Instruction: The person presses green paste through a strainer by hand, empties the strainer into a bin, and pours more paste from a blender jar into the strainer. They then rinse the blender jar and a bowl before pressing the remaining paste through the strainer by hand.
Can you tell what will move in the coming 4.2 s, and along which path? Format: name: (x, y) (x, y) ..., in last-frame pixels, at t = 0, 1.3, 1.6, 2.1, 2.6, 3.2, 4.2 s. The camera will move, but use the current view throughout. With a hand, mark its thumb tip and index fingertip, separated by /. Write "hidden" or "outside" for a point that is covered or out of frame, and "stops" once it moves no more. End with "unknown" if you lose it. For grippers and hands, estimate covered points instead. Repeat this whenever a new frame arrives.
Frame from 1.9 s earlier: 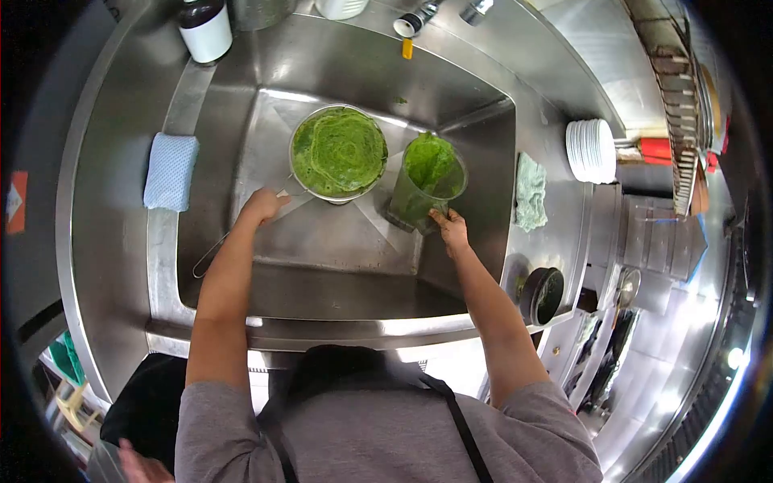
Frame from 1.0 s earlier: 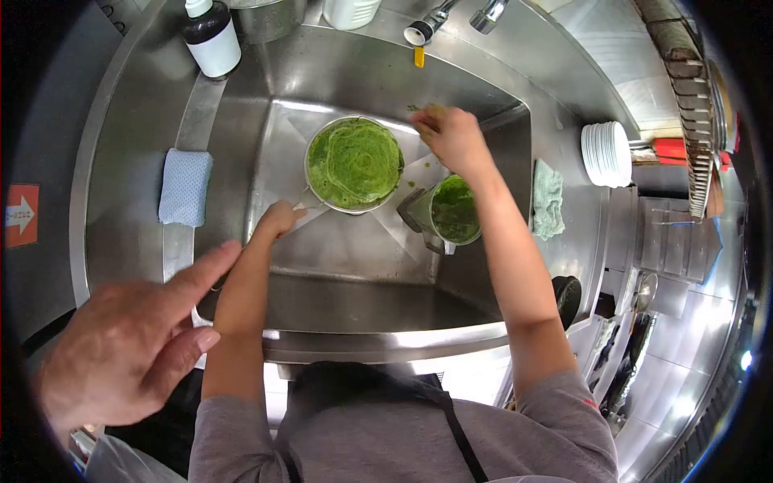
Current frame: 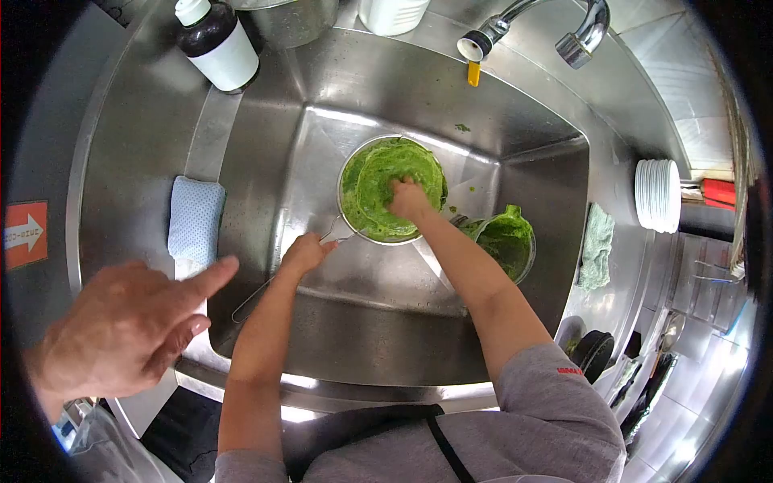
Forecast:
right hand: (391, 207)/(389, 186) (393, 208)/(387, 196) (389, 175)/(393, 152) (367, 208)/(372, 180) (391, 219)/(390, 190) (403, 211)/(399, 190) (406, 191)/(410, 179)

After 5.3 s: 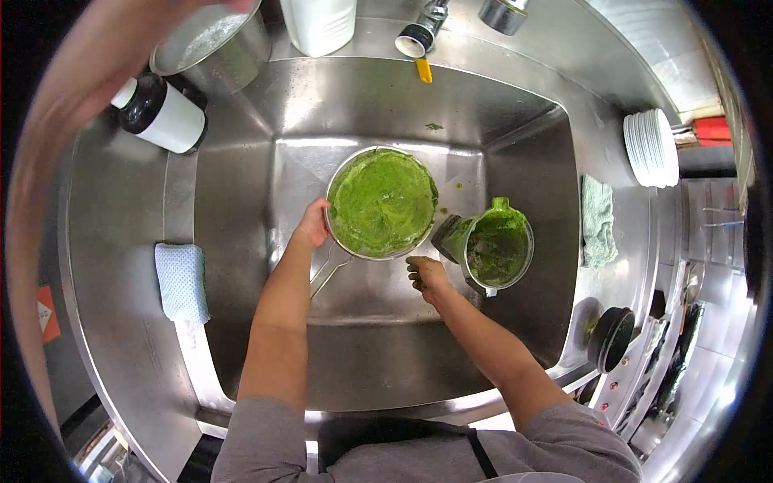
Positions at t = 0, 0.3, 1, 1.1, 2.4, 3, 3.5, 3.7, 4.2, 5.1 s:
clear blender jar: (490, 246) (490, 246) (490, 246) (490, 246) (487, 177) (454, 169) (471, 170) (479, 170) stops
curved chrome faucet spout: (504, 11) (504, 11) (504, 11) (504, 11) (504, 11) (504, 11) outside outside outside outside
yellow tap lever: (424, 70) (424, 70) (424, 70) (424, 70) (473, 75) (489, 69) stops
left hand: (328, 199)/(340, 205) (324, 210)/(340, 209) (649, 62)/(615, 50) (667, 77)/(625, 60) (444, 51)/(444, 61) (434, 139)/(431, 145) (623, 3)/(575, 4) (623, 8)/(575, 13) (459, 164)/(440, 162) (478, 124)/(481, 127)
right hand: (410, 259)/(409, 262) (412, 273)/(411, 278) (529, 321)/(519, 324) (533, 324)/(523, 326) (468, 153)/(467, 163) (426, 170)/(422, 173) (452, 160)/(449, 165) (454, 151)/(451, 156) (449, 133)/(449, 135) (483, 132)/(482, 134)

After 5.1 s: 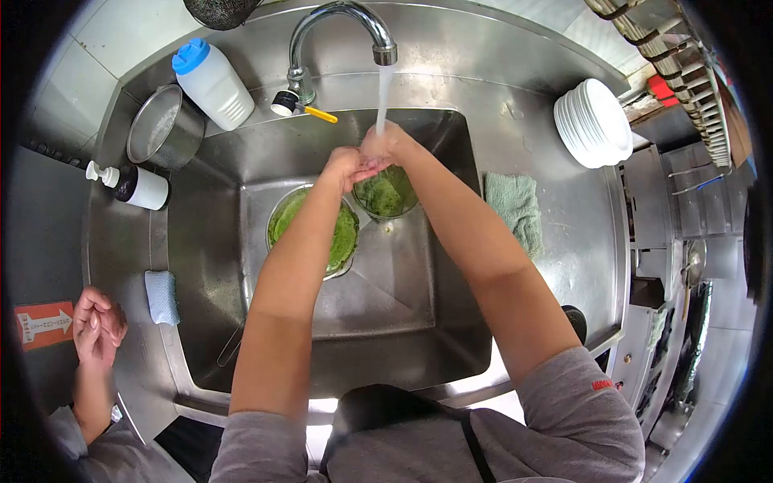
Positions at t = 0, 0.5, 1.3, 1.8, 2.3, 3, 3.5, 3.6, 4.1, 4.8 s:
black bowl-shaped blender lid: (574, 322) (574, 322) (574, 322) (574, 322) (574, 322) (574, 322) (574, 322) (560, 345) (420, 180) (559, 228)
left hand: (363, 152)/(371, 153) (385, 139)/(381, 133) (377, 154)/(374, 147) (378, 208)/(376, 207) (399, 224)/(395, 237) (385, 155)/(388, 151) (314, 101)/(324, 108) (316, 103)/(324, 113) (381, 121)/(398, 149) (394, 156)/(382, 159)
right hand: (360, 160)/(363, 161) (369, 123)/(371, 122) (372, 151)/(374, 147) (388, 179)/(381, 180) (391, 162)/(393, 164) (442, 171)/(438, 163) (599, 298)/(598, 298) (575, 338)/(576, 329) (465, 182)/(461, 179) (586, 235)/(575, 229)

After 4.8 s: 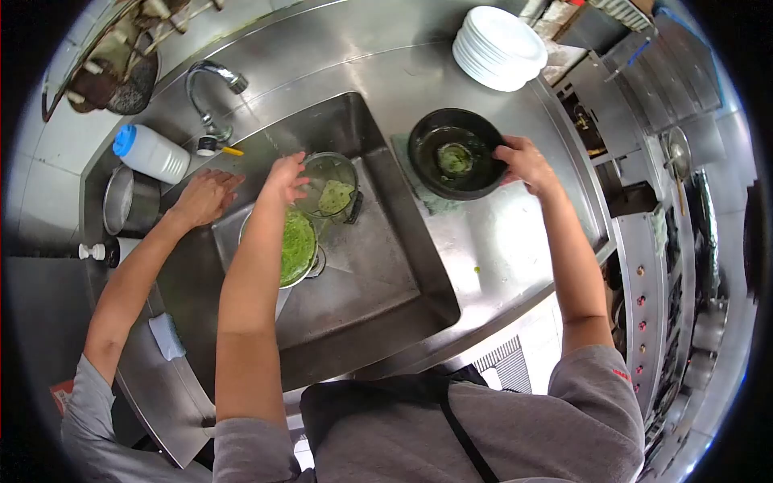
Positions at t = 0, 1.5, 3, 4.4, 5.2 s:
metal strainer with green paste: (291, 246) (285, 243) (290, 241) (268, 247) (272, 247)
clear blender jar: (327, 188) (327, 188) (327, 188) (346, 260) (322, 262)
black bowl-shaped blender lid: (457, 153) (514, 220) stops
left hand: (302, 152)/(300, 158) (253, 312)/(238, 309) (258, 306)/(257, 313) (244, 313)/(244, 316) (248, 314)/(247, 318)
right hand: (498, 150)/(490, 149) (314, 275)/(329, 288) (280, 296)/(282, 293) (341, 276)/(344, 282) (288, 286)/(312, 268)

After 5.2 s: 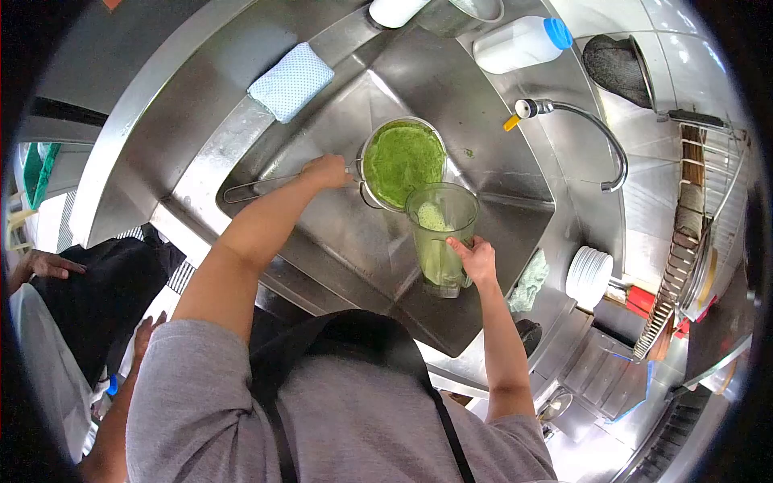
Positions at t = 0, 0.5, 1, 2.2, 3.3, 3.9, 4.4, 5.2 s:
clear blender jar: (442, 238) (447, 231) (452, 226) (451, 221) (457, 221) stops
right hand: (450, 240)/(469, 252) (452, 228)/(472, 237) (454, 217)/(478, 229) (456, 209)/(479, 222) (459, 210)/(486, 220) (457, 209)/(486, 222) (460, 210)/(490, 222) (467, 215)/(491, 229)

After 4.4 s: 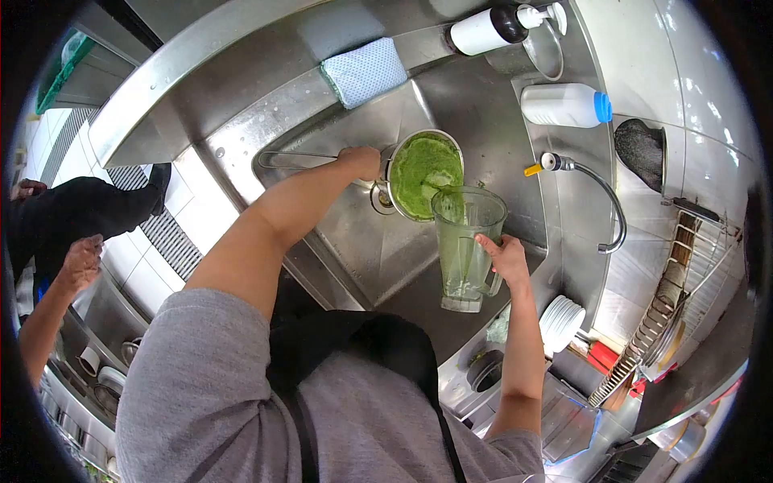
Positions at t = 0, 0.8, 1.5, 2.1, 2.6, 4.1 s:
metal strainer with green paste: (425, 174) (424, 174) (443, 179) (440, 179) (443, 178) (425, 178)
clear blender jar: (466, 246) (469, 245) (478, 257) (463, 269) (454, 263) (464, 238)
left hand: (378, 177)/(368, 165) (373, 174)/(364, 163) (387, 181)/(399, 171) (369, 182)/(360, 179) (355, 177)/(363, 176) (371, 178)/(356, 170)
right hand: (478, 238)/(497, 254) (483, 244)/(498, 261) (492, 264)/(503, 280) (471, 284)/(479, 297) (457, 279)/(467, 296) (469, 228)/(485, 245)

